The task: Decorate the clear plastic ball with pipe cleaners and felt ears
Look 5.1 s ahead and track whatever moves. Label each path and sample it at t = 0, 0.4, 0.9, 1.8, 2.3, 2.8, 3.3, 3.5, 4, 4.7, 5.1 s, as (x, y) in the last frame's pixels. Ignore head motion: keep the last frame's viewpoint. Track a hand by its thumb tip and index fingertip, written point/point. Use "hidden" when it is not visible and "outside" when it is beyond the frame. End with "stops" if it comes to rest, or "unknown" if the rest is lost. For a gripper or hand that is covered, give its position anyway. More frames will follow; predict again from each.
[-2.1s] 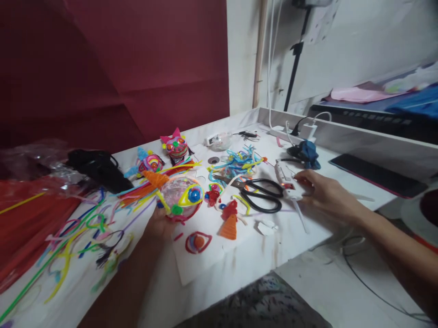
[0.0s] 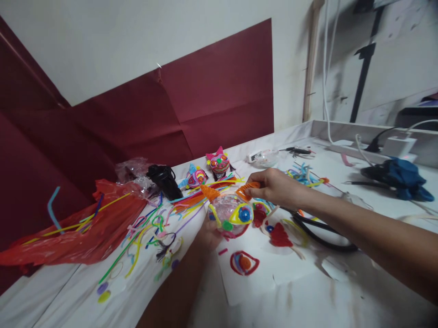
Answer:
orange triangular ear: (249, 189) (248, 190) (249, 189) (245, 195) (242, 189) (240, 185) (236, 181) (236, 181) (234, 182) stops
left hand: (219, 222)/(224, 207) (220, 222)/(226, 207) (221, 222)/(226, 210) (223, 223)/(228, 202) (222, 221)/(228, 199) (221, 220)/(223, 195) (221, 218)/(217, 198) stops
right hand: (248, 192)/(249, 196) (246, 193)/(250, 197) (244, 192)/(247, 196) (244, 194)/(243, 199) (243, 193)/(240, 197) (236, 189)/(239, 185) (231, 189)/(234, 180) (228, 189)/(235, 180) (225, 189)/(235, 181) (226, 188)/(234, 181) (227, 189)/(231, 179)

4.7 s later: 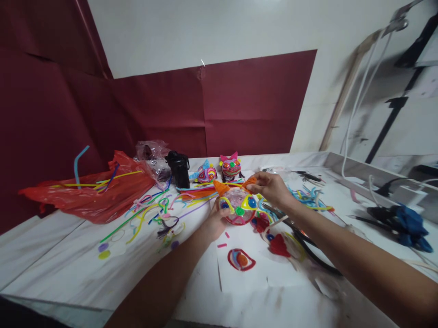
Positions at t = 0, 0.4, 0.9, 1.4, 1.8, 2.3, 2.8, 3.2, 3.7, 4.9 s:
clear plastic ball with decorated face: (237, 206) (237, 206) (236, 205) (228, 201) (222, 199) (221, 199) (222, 199) (225, 201) (228, 204) (237, 209)
orange triangular ear: (250, 183) (249, 182) (247, 182) (237, 180) (231, 179) (230, 179) (231, 179) (234, 180) (239, 183) (250, 189)
left hand: (231, 211)/(229, 194) (229, 210)/(230, 194) (229, 210)/(227, 194) (224, 206)/(218, 193) (217, 204)/(213, 191) (215, 204)/(213, 189) (217, 204)/(215, 187) (219, 206)/(219, 190) (222, 209)/(222, 192) (230, 216)/(233, 198)
right hand: (243, 186)/(250, 184) (245, 186)/(248, 180) (256, 177)/(255, 176) (267, 260)/(258, 245) (267, 277)/(255, 268) (263, 274)/(255, 268) (260, 274)/(252, 272) (259, 277)/(250, 270) (262, 266)/(253, 258) (245, 213)/(253, 201)

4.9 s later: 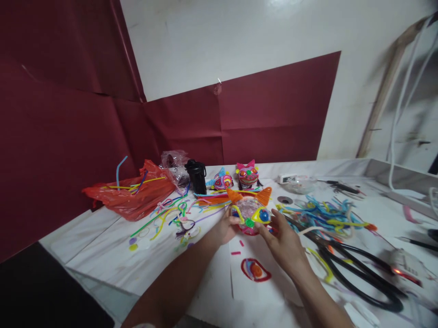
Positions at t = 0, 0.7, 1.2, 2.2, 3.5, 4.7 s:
right hand: (258, 220)/(269, 209) (259, 221)/(268, 209) (259, 222)/(268, 209) (267, 201)/(265, 198) (267, 206)/(266, 208) unknown

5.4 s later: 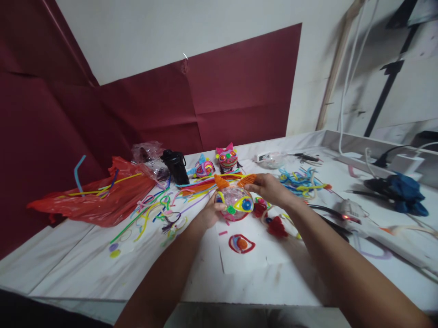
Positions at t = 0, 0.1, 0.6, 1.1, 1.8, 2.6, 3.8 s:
right hand: (244, 186)/(246, 189) (244, 186)/(247, 190) (245, 186)/(248, 190) (245, 188)/(245, 190) (247, 188)/(248, 185) (246, 185)/(245, 188) (264, 161)/(258, 169)

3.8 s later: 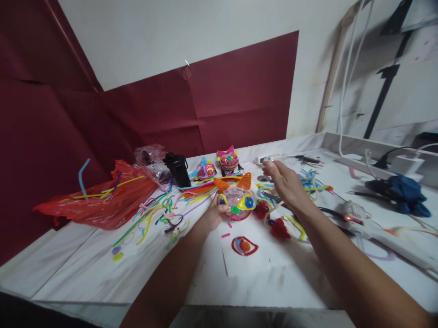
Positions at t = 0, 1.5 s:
clear plastic ball with decorated face: (237, 203) (228, 196)
orange triangular ear: (245, 181) (234, 176)
left hand: (230, 208)/(229, 191) (223, 201)/(220, 188)
right hand: (265, 163)/(260, 171) (278, 267)/(280, 273)

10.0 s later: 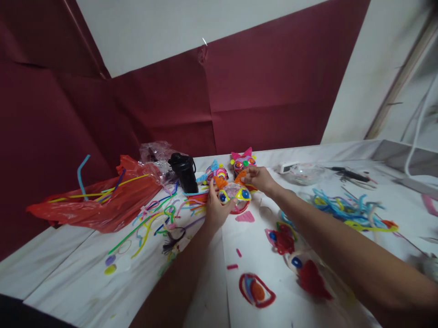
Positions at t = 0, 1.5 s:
left hand: (236, 199)/(213, 178) (227, 193)/(210, 176)

